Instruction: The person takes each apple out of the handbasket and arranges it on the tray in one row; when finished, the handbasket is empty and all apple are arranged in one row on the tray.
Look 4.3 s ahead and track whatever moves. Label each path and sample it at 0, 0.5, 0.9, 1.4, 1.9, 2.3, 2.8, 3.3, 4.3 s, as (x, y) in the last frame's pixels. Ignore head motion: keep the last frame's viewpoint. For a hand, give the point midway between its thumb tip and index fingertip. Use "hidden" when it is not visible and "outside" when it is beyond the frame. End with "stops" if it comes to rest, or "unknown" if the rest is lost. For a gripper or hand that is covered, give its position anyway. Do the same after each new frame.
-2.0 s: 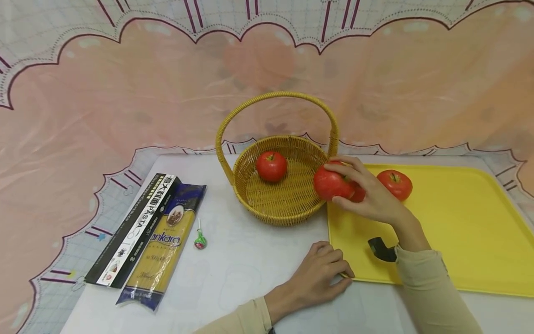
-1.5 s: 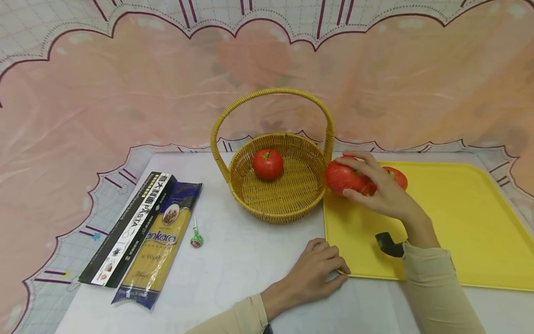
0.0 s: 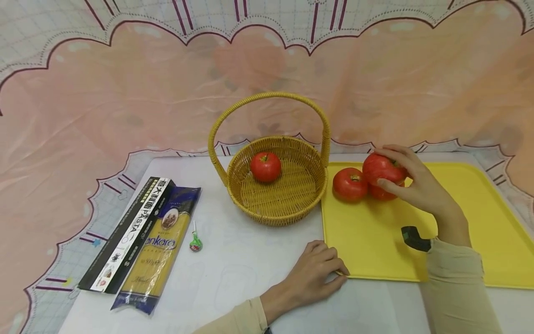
red apple: (383, 171) (400, 169) (409, 169) (414, 170) (420, 171) (422, 172) (422, 175) (421, 179) (418, 182)
right hand: (371, 169) (387, 166) (396, 164) (401, 166) (409, 165) (411, 165) (409, 167) (406, 168) (403, 172)

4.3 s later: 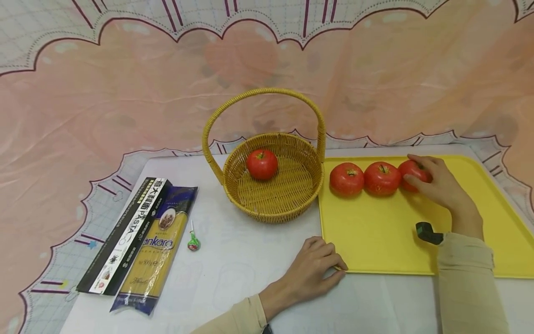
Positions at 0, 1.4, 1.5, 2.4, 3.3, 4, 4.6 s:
right hand: (400, 166) (345, 164) (341, 165) (305, 174) (285, 178) (273, 174) (265, 171)

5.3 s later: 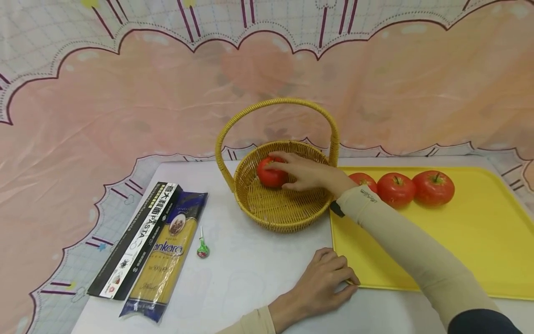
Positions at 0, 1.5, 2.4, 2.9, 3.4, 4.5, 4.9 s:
red apple: (272, 172) (285, 187) (294, 189) (299, 187) (302, 187) (316, 181) (322, 181)
right hand: (268, 177) (272, 191) (281, 191) (284, 189) (287, 189) (301, 182) (309, 183)

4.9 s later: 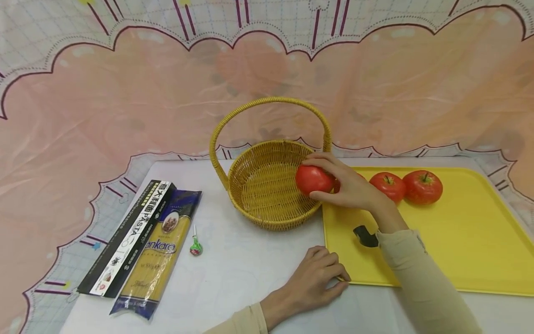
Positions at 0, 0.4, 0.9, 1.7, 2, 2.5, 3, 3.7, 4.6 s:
red apple: (315, 179) (329, 179) (337, 179) (354, 178) (358, 173) (366, 175) (380, 173) (391, 173) (405, 170)
right hand: (302, 181) (317, 180) (327, 179) (342, 179) (348, 171) (353, 173) (364, 170) (373, 169) (388, 165)

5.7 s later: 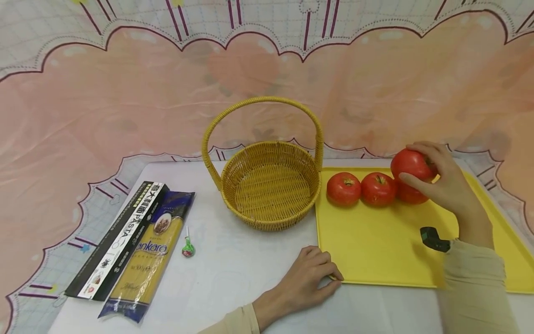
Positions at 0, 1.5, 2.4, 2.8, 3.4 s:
red apple: (413, 168) (443, 174) (454, 179) (452, 182) (448, 186)
right hand: (399, 162) (426, 169) (434, 176) (432, 181) (427, 187)

